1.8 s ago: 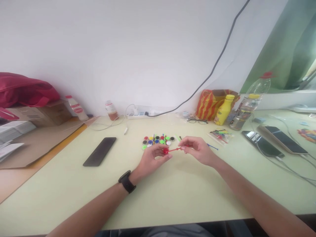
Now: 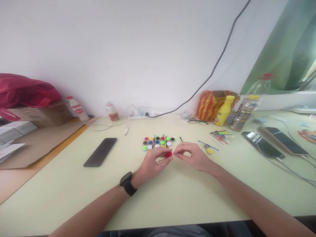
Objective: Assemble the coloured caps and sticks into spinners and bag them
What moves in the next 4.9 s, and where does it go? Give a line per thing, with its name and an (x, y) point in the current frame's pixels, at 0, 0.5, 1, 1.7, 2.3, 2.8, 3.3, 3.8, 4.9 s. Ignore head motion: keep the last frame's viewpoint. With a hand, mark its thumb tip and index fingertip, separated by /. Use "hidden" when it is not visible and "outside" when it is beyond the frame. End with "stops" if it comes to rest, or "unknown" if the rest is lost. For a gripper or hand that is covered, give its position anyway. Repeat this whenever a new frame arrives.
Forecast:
red cap: (169, 154) (169, 155) (169, 156) (170, 152) (171, 153) (171, 151) (170, 151) (169, 149) (168, 148)
left hand: (172, 159)/(173, 152) (171, 158)/(173, 153) (172, 160)/(173, 157) (171, 156)/(170, 151) (171, 156)/(170, 153) (171, 155)/(170, 151) (170, 154)/(169, 151) (170, 152)/(169, 149) (166, 148)/(168, 145)
right hand: (176, 155)/(174, 157) (176, 154)/(174, 153) (175, 154)/(176, 155) (179, 151)/(178, 132) (175, 156)/(179, 153) (178, 147)/(178, 133) (179, 144)/(176, 135) (183, 139)/(187, 154) (193, 135)/(205, 142)

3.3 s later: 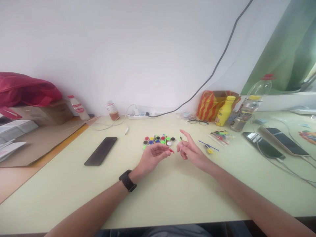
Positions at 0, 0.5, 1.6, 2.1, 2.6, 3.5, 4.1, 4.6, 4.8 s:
red cap: (171, 151) (170, 149) (168, 147) (169, 149) (170, 150) (178, 154) (191, 152) (203, 151) (208, 150)
red stick: (172, 151) (172, 153) (169, 150) (171, 149) (173, 153) (179, 153) (193, 152) (205, 152) (210, 152)
left hand: (171, 154)/(170, 150) (170, 152)/(169, 148) (166, 148)/(169, 144) (169, 151)/(170, 147) (170, 153)/(170, 148) (173, 160)/(173, 157) (172, 159)/(173, 161) (172, 160)/(174, 153) (173, 162)/(174, 146)
right hand: (180, 144)/(177, 135) (184, 138)/(188, 154) (194, 135)/(206, 142) (189, 138)/(195, 148) unknown

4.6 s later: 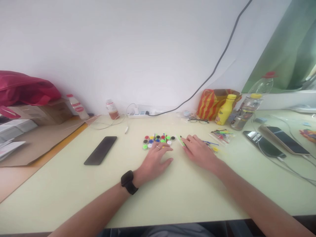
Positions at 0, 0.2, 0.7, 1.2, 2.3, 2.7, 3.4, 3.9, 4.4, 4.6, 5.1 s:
white cap: (169, 142) (169, 143) (176, 155) (173, 160) stops
white stick: (178, 146) (179, 147) (179, 151) (178, 147) (171, 153) (170, 159) stops
left hand: (172, 159)/(174, 152) (173, 162)/(174, 145) (173, 165)/(179, 156) (172, 156)/(174, 150) (167, 153)/(165, 156) (163, 159)/(167, 158) (169, 166)/(175, 165) (167, 152)/(170, 150) (167, 151)/(169, 151) stops
right hand: (186, 146)/(182, 143) (183, 147)/(179, 147) (182, 148)/(181, 153) (184, 145)/(182, 148) (175, 153)/(174, 156) (174, 158)/(174, 157) (174, 159)/(177, 159) (182, 150)/(189, 166) (187, 145)/(187, 148) (187, 148)/(182, 145) (186, 148)/(182, 145)

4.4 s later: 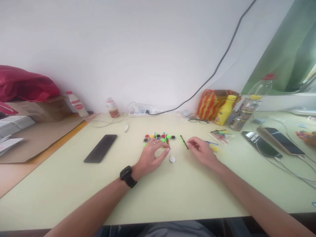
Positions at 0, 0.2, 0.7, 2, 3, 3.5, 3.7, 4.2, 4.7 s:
white cap: (172, 159) (172, 159) (172, 159) (172, 159) (172, 159) (172, 159) (172, 159) (173, 159) (182, 166)
white stick: (172, 159) (172, 159) (172, 159) (172, 159) (172, 159) (172, 159) (172, 159) (175, 158) (182, 164)
black stick: (184, 142) (183, 140) (184, 138) (190, 137) (180, 139) stops
left hand: (168, 149)/(170, 149) (168, 149)/(170, 150) (167, 147)/(168, 151) (165, 144)/(167, 149) (165, 144)/(167, 148) (166, 145)/(167, 149) (166, 145)/(167, 149) (171, 156)/(173, 158) (178, 174)/(182, 161)
right hand: (188, 144)/(187, 147) (187, 147)/(183, 144) (186, 147)/(182, 144) (194, 139)/(191, 141) (185, 147)/(177, 141) (185, 146)/(177, 140) (185, 147)/(177, 141) (185, 148)/(176, 142) (185, 148)/(177, 144)

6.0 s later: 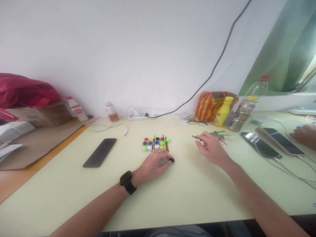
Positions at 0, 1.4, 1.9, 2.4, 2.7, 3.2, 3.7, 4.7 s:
black stick: (198, 138) (173, 160) stops
green stick: (186, 142) (186, 142) (186, 142) (186, 142) (186, 142) hidden hidden (178, 140)
left hand: (171, 162)/(174, 161) (168, 167)/(175, 163) (170, 161)/(174, 154) (164, 149)/(167, 148) (162, 148)/(165, 147) stops
right hand: (198, 143)/(194, 141) (176, 158)/(178, 156) (180, 156)/(178, 152) (186, 146)/(193, 160) (188, 144)/(187, 147) (184, 142)/(183, 144) (185, 138)/(182, 140) (183, 142)/(179, 143)

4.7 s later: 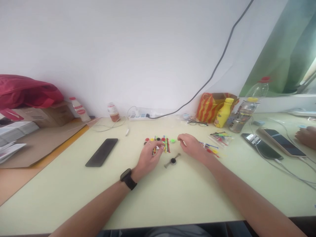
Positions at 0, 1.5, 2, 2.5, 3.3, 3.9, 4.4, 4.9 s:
black cap: (173, 161) (173, 161) (173, 160) (173, 161) (197, 162) (209, 161) (209, 161) hidden
black stick: (173, 161) (173, 161) (174, 161) (172, 162) (199, 163) (209, 160) (209, 160) hidden
green cap: (173, 141) hidden (181, 146) (181, 146) (181, 146) (181, 146) (180, 148) (180, 164)
green stick: (178, 140) (176, 153) (176, 156) (176, 156) (199, 156) (187, 140) (184, 146) (176, 158)
left hand: (163, 147)/(164, 146) (164, 149)/(166, 150) (165, 150)/(166, 151) (165, 151)/(167, 153) (166, 152)/(168, 153) (166, 152)/(168, 153) (167, 153)/(169, 151) (174, 162)/(176, 157)
right hand: (184, 143)/(179, 144) (183, 152)/(182, 152) (181, 155)/(182, 155) (181, 155)/(181, 155) (203, 155)/(204, 155) (189, 140)/(188, 142) (189, 148)/(188, 150) (183, 154)/(182, 159)

